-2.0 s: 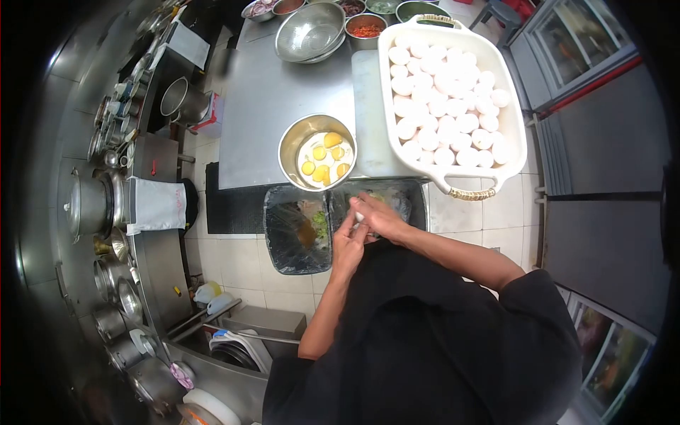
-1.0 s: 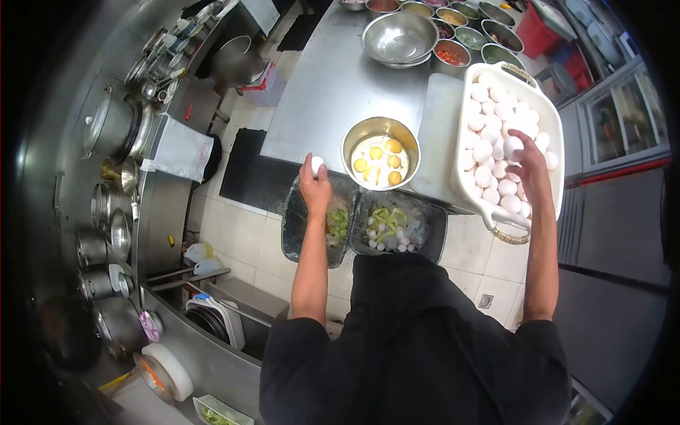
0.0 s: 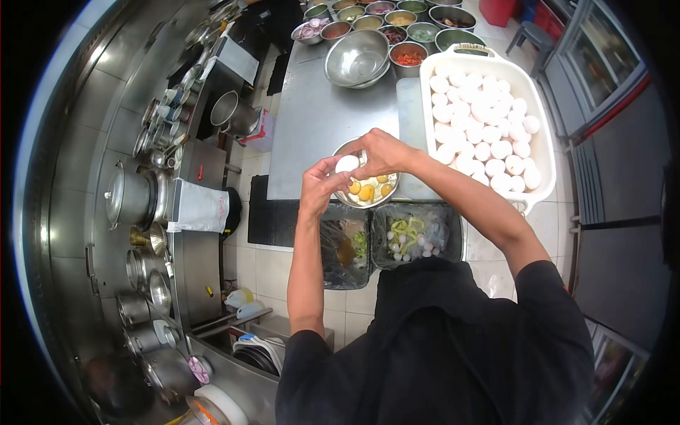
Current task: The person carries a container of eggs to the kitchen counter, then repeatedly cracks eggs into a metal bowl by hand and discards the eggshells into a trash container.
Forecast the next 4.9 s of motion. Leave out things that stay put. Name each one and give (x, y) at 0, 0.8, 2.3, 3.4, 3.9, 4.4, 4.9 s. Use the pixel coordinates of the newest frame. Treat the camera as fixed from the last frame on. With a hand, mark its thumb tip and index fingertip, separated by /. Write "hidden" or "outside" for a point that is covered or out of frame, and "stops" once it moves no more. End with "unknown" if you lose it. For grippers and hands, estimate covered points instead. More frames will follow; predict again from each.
white egg: (363, 157) hidden (306, 198) (345, 164) (353, 162) (349, 163) (353, 204)
white egg: hidden hidden (451, 148) (364, 157) (367, 160) (369, 160) (352, 185)
left hand: (347, 172)/(345, 158) (348, 170)/(345, 153) (314, 200)/(298, 196) (343, 170)/(342, 157) (355, 167)/(352, 154) (348, 170)/(345, 153) (365, 208)/(353, 194)
right hand: (356, 175)/(346, 155) (364, 166)/(355, 151) (454, 154)/(444, 138) (356, 173)/(340, 155) (360, 173)/(346, 154) (367, 167)/(351, 152) (393, 206)/(399, 187)

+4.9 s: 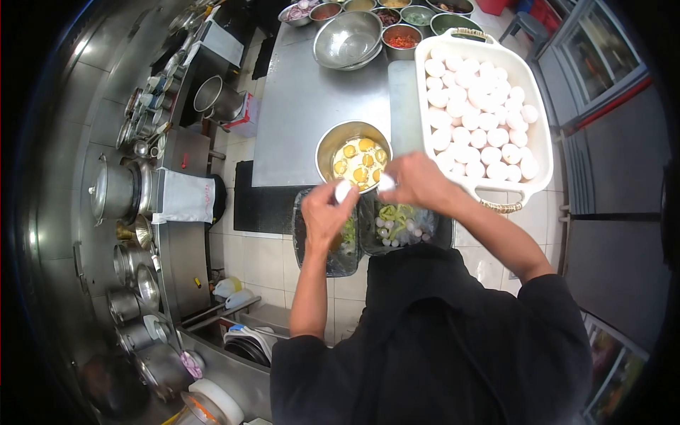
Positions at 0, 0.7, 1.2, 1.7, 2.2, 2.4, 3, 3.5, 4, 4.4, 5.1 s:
white egg: (342, 171) (322, 200) (301, 183) (297, 174) (339, 164) (347, 156) (348, 153) (347, 153) (347, 148) (345, 143) (368, 214)
white egg: hidden (454, 152) (456, 135) (409, 129) (371, 150) (366, 147) (365, 150) (362, 152) hidden hidden hidden
left hand: (356, 196)/(343, 180) (332, 200)/(320, 191) (305, 183)/(290, 177) (284, 175)/(293, 161) (335, 166)/(338, 154) (344, 159)/(347, 149) (348, 162)/(351, 145) (347, 160)/(347, 145) (350, 152)/(344, 136) (346, 151)/(343, 133) (367, 217)/(366, 198)
right hand: (386, 194)/(393, 173) (448, 158)/(444, 137) (460, 134)/(456, 123) (382, 124)/(389, 128) (358, 169)/(343, 141) (359, 167)/(344, 146) (358, 165)/(348, 145) (358, 164)/(348, 145) (357, 160)/(348, 140) (360, 152)/(346, 134) (397, 221)/(405, 200)

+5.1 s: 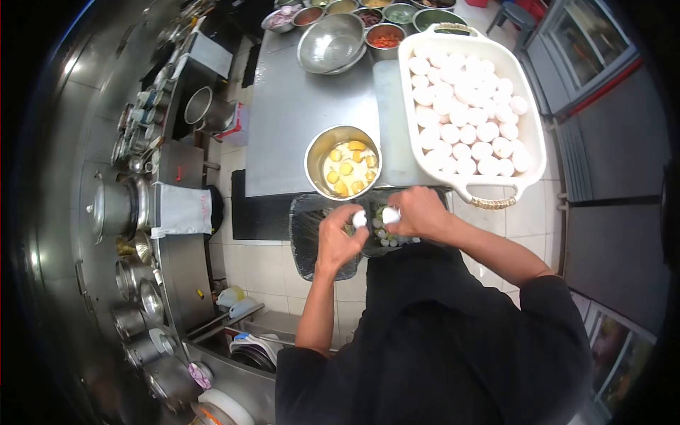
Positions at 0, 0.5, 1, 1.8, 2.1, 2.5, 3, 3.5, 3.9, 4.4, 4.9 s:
white egg: hidden (359, 220) (291, 195) (304, 167) (322, 158) (327, 154) (324, 164) hidden hidden hidden hidden
white egg: hidden hidden (440, 105) (336, 152) (341, 151) (344, 154) (367, 191) (389, 228) (305, 208) (296, 193) (300, 180)
white egg: hidden hidden hidden hidden hidden hidden hidden hidden hidden (466, 86) (354, 145)
left hand: (359, 222)/(356, 203) (351, 221)/(352, 206) (300, 199)/(282, 191) (292, 168)/(299, 157) (322, 166)/(320, 150) (330, 159)/(327, 144) (330, 170)/(317, 153) (394, 237)/(388, 212) (310, 206)/(299, 200) (301, 193)/(285, 187) (290, 178)/(295, 167)
right hand: (388, 224)/(395, 203) (400, 201)/(404, 172) (438, 109)/(442, 92) (324, 174)/(311, 149) (332, 167)/(322, 150) (335, 165)/(323, 146) (364, 158)/(362, 141) (371, 236)/(380, 207) (458, 118)/(468, 97) (467, 79)/(463, 78) (338, 164)/(333, 143)

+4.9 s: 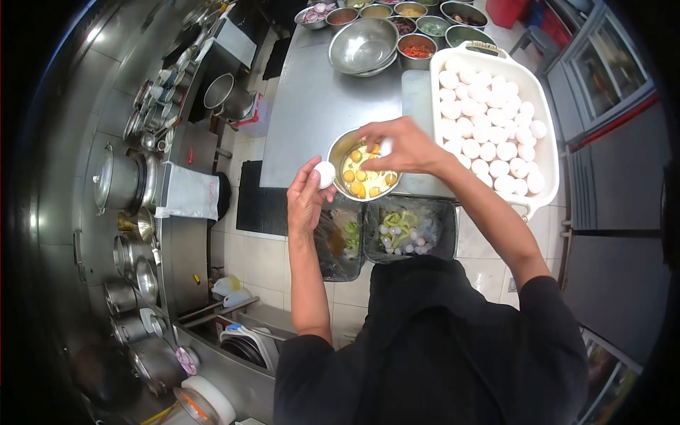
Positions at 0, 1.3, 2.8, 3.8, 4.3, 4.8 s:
white egg: (324, 174) (360, 157) hidden hidden hidden hidden
white egg: (386, 147) (377, 159) (367, 221) (311, 185) (345, 162) (359, 159)
white egg: hidden hidden hidden (451, 87) (366, 149) (377, 153)
left hand: (315, 171)/(320, 161) (360, 164)/(360, 148) (362, 221)/(358, 203) (310, 186)/(305, 176) (334, 158)/(341, 154) (355, 162)/(358, 153)
right hand: (368, 162)/(364, 142) (369, 168)/(363, 151) (408, 191)/(410, 164) (449, 67)/(438, 73) (360, 167)/(345, 150) (369, 168)/(356, 151)

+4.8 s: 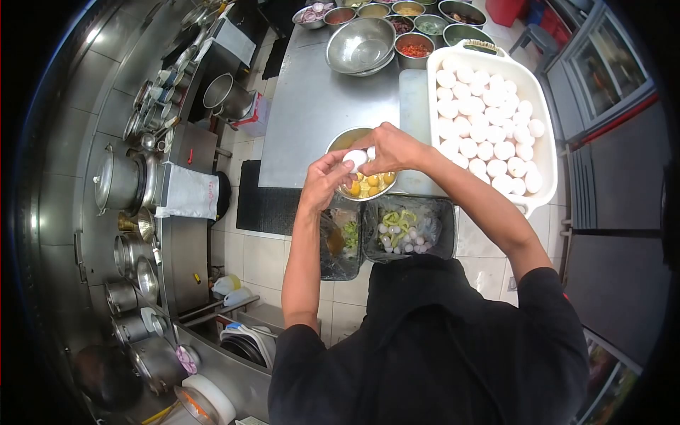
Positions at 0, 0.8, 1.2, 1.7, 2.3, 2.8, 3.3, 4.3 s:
white egg: (355, 159) (354, 160) (352, 157) (369, 222) hidden hidden hidden hidden
white egg: (372, 154) (368, 159) (368, 156) (356, 183) (343, 212) (305, 186) (313, 175) (350, 156)
white egg: hidden hidden hidden hidden hidden (517, 122) (389, 127) hidden
left hand: (350, 162)/(353, 153) (356, 167)/(353, 152) (352, 167)/(349, 151) (374, 225)/(369, 202) (345, 215)/(335, 202) (315, 191)/(300, 182) (306, 174)/(311, 165) (353, 163)/(351, 149)
right hand: (364, 169)/(352, 151) (364, 171)/(354, 151) (366, 164)/(354, 147) (401, 228)/(409, 206) (482, 143)/(483, 117) (516, 124)/(512, 109) (369, 142)/(368, 120) (357, 170)/(346, 147)

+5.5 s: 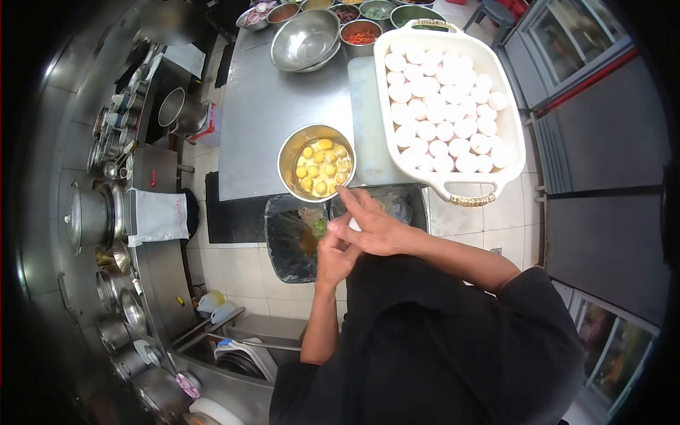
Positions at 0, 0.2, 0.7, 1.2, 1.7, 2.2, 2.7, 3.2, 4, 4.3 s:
white egg: (355, 224) (339, 223) (265, 195) (269, 183) (292, 162) (301, 155) (304, 155) (307, 152) (300, 185) hidden
white egg: hidden hidden (462, 127) (390, 103) (315, 148) (319, 151) hidden hidden hidden (366, 218)
left hand: (369, 241)/(355, 212) (342, 230)/(330, 213) (274, 199)/(256, 190) (266, 187)/(265, 173) (284, 163)/(289, 153) (302, 166)/(302, 144) (305, 163)/(302, 144) (310, 161)/(303, 142) (309, 194)/(300, 175) (362, 242)/(356, 215)
right hand: (334, 229)/(344, 191) (353, 207)/(354, 164) (455, 130)/(465, 113) (366, 110)/(367, 103) (308, 169)/(298, 151) (309, 167)/(303, 146) (317, 164)/(307, 146) (319, 163)/(308, 142) (355, 193)/(355, 172) (344, 230)/(356, 202)

